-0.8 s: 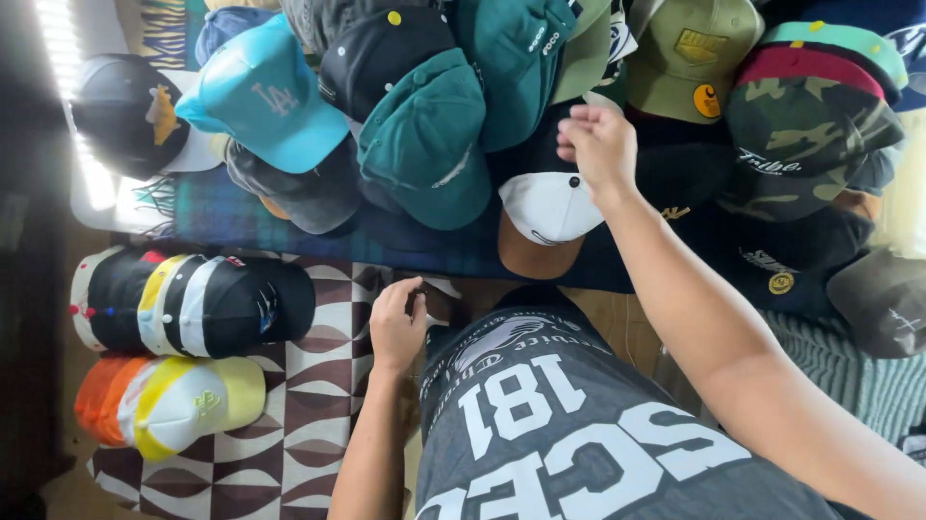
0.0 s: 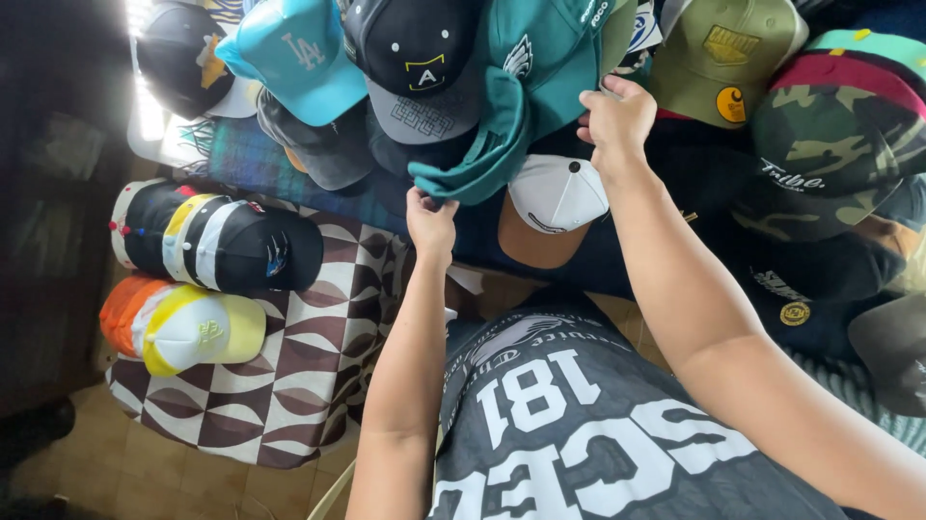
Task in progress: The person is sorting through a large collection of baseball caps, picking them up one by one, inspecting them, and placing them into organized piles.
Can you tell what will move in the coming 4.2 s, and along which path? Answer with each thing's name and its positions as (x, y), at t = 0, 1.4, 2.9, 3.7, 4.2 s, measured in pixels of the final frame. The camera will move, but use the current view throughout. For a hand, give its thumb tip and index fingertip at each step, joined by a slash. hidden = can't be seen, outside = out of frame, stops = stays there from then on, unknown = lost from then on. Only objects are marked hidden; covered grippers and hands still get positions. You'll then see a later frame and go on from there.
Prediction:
teal Eagles caps, nested bunch: (480, 147) (385, 196) (485, 119) (519, 112) (595, 131)
teal Eagles caps, nested bunch: (547, 61) (573, 60) (591, 171) (566, 215) (599, 223)
left hand: (453, 195)/(433, 187) (383, 261)/(370, 233) (403, 213)/(448, 175) (509, 139)/(583, 138) (489, 124)/(574, 147)
right hand: (586, 94)/(606, 78) (628, 78)/(641, 64) (658, 181)/(650, 155) (608, 250)/(638, 164) (594, 269)/(624, 220)

